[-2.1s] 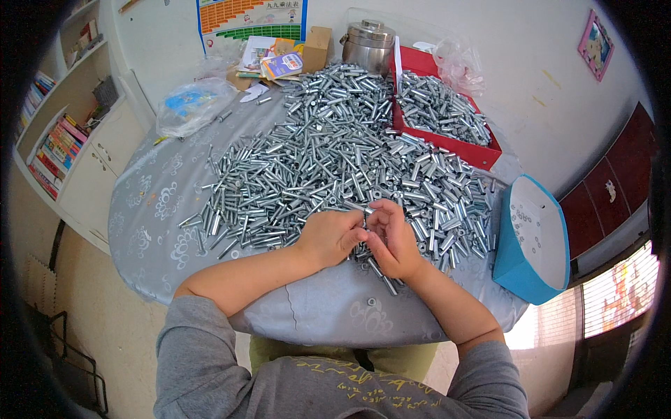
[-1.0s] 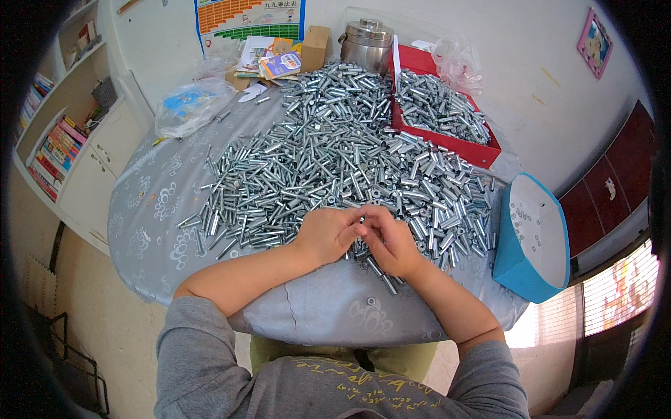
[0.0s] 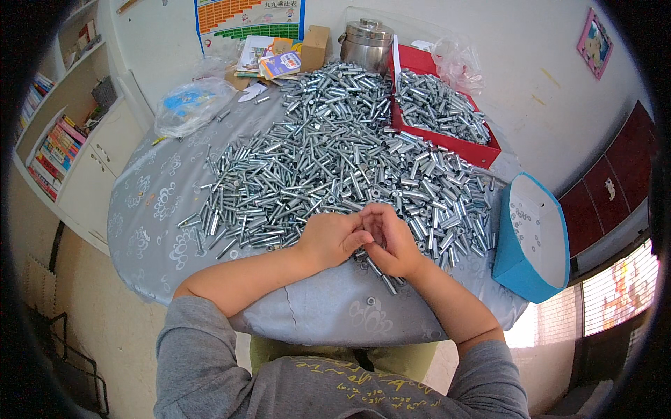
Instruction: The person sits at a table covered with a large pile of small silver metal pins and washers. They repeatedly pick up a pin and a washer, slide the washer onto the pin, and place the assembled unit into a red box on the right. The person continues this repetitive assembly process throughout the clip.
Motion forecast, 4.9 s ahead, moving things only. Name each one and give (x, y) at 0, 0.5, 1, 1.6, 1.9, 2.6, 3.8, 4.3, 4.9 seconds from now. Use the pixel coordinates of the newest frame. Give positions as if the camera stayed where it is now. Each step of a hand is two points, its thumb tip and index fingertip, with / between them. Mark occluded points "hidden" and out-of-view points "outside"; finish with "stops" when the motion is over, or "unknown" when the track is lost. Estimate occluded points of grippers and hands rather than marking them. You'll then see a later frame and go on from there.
left hand: (372, 236)/(360, 231) (367, 226)/(357, 223) (366, 221)/(348, 223) (364, 217)/(348, 215) (363, 217)/(348, 214) (354, 206)/(334, 166) (373, 230)/(359, 179) (378, 234)/(365, 180) (388, 242)/(378, 187)
right hand: (364, 235)/(364, 211) (366, 236)/(365, 208) (375, 218)/(383, 196) (368, 231)/(375, 227) (366, 228)/(373, 216) (421, 185)/(440, 159) (398, 196)/(410, 172) (436, 150)/(443, 132) (435, 113)/(443, 115)

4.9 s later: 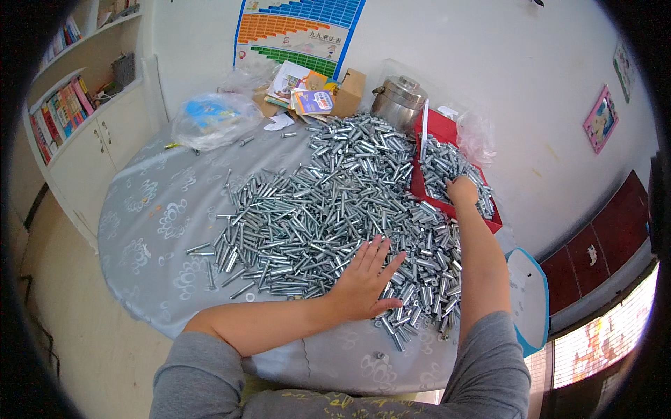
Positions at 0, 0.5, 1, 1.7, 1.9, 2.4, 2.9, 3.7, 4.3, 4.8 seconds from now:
silver sleeved metal pin: hidden hidden (452, 187) (383, 265) (378, 275) (381, 267) stops
left hand: (402, 303)/(401, 253) (400, 303)/(401, 254) (402, 302)/(401, 250) (395, 299)/(391, 244) (388, 290)/(382, 243) (391, 289)/(380, 240) (392, 295)/(383, 242) stops
right hand: (449, 183)/(455, 186) (453, 195)/(462, 191) (444, 194)/(450, 190) (387, 269)/(384, 261) (386, 271)/(380, 264) (389, 266)/(384, 260) (391, 271)/(391, 250) (395, 271)/(387, 264) (394, 265)/(390, 254) (391, 268)/(386, 257)

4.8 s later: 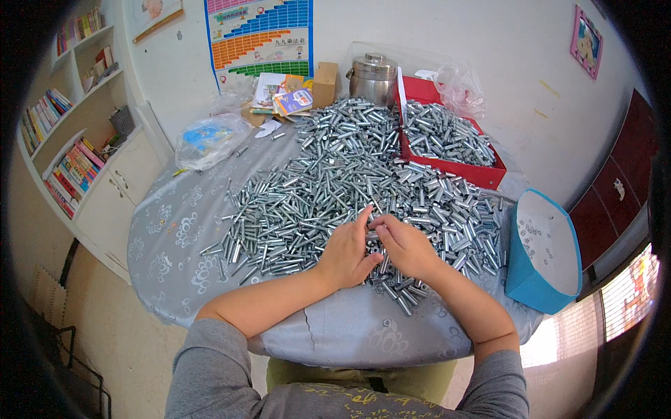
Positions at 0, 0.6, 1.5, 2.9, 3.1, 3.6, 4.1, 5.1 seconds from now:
silver sleeved metal pin: (371, 230) (372, 233) (372, 232) (374, 231) (402, 204) (373, 229) hidden hidden
left hand: (386, 258)/(367, 207) (386, 258)/(367, 207) (385, 252)/(363, 205) (388, 251)/(365, 205) (381, 246)/(357, 202) (386, 258)/(365, 209) (381, 245)/(350, 200) (399, 275)/(396, 230)
right hand: (381, 231)/(377, 223) (383, 231)/(374, 227) (384, 223)/(388, 222) (381, 232)/(379, 225) (408, 209)/(404, 197) (379, 235)/(376, 224) (441, 187)/(454, 160) (421, 150)/(415, 144)

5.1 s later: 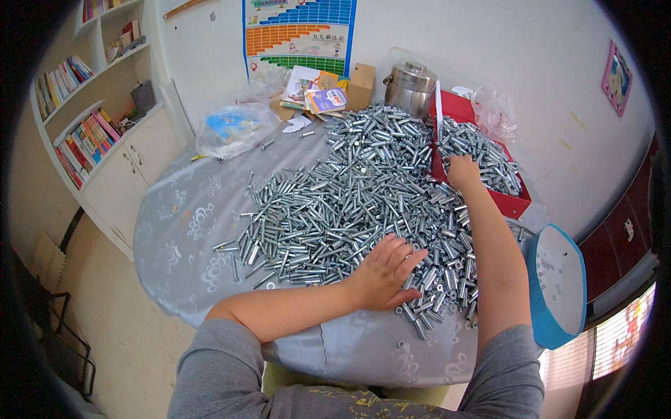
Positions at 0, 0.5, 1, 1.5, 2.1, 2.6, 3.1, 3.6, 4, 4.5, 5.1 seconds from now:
silver sleeved metal pin: hidden (452, 165) (414, 228) (397, 241) (392, 249) stops
left hand: (419, 297)/(424, 253) (422, 300)/(427, 257) (411, 280)/(380, 216) (407, 276)/(384, 215) (399, 260)/(384, 216) (394, 256)/(383, 217) stops
right hand: (451, 169)/(446, 162) (458, 170)/(458, 167) (404, 230)/(403, 225) (394, 242)/(395, 242) (405, 235)/(403, 255) (404, 243)/(401, 232) (408, 241)/(402, 227) (407, 250)/(398, 233) (407, 249)/(396, 234) (402, 250)/(391, 241) (405, 248)/(394, 235)

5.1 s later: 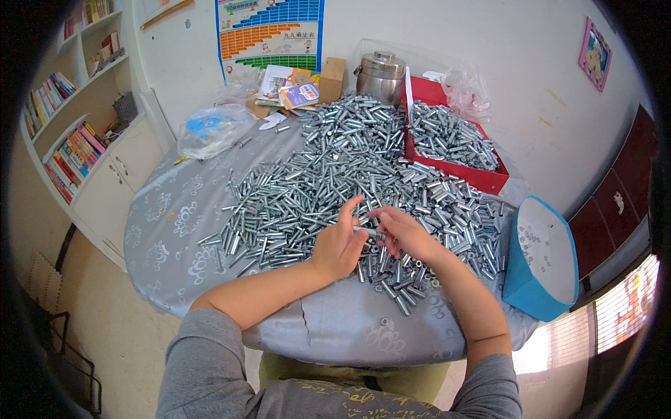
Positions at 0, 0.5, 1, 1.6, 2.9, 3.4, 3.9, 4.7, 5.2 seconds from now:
silver sleeved metal pin: hidden hidden hidden hidden hidden hidden (413, 148) (377, 224) (364, 231)
left hand: (365, 230)/(355, 197) (364, 228)/(353, 196) (367, 230)/(356, 199) (366, 228)/(357, 200) (377, 232)/(350, 189) (396, 282)/(403, 242) (398, 275)/(396, 230) (372, 262)/(367, 197) (368, 263)/(371, 225)
right hand: (380, 226)/(370, 216) (379, 214)/(374, 213) (380, 230)/(384, 232) (372, 233)/(373, 226) (467, 167)/(471, 161) (433, 150)/(438, 148) (419, 149)/(415, 148) (383, 231)/(383, 224) (365, 242)/(364, 239)

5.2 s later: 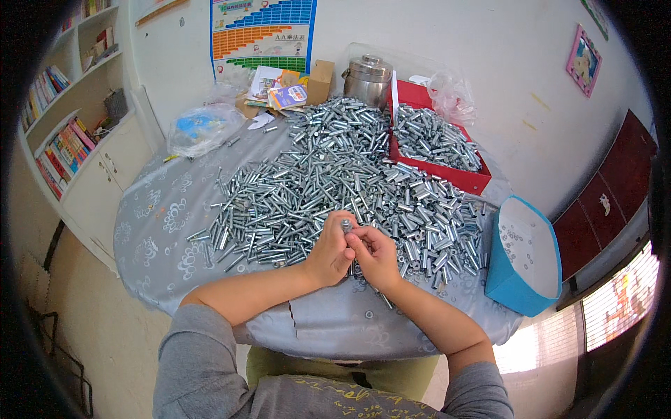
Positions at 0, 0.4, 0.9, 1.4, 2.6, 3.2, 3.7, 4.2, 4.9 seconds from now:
left hand: (351, 257)/(354, 222) (349, 257)/(347, 221) (359, 257)/(358, 231) (362, 253)/(360, 230) (356, 244)/(349, 205) (360, 245)/(353, 208) (360, 244)/(354, 207) (358, 241)/(353, 207) (360, 236)/(352, 207)
right hand: (349, 238)/(347, 236) (355, 239)/(350, 231) (354, 238)/(358, 231) (356, 239)/(359, 230) (362, 239)/(363, 221) (359, 239)/(357, 222) (359, 235)/(354, 225) (360, 233)/(354, 225) (381, 216)/(390, 197)

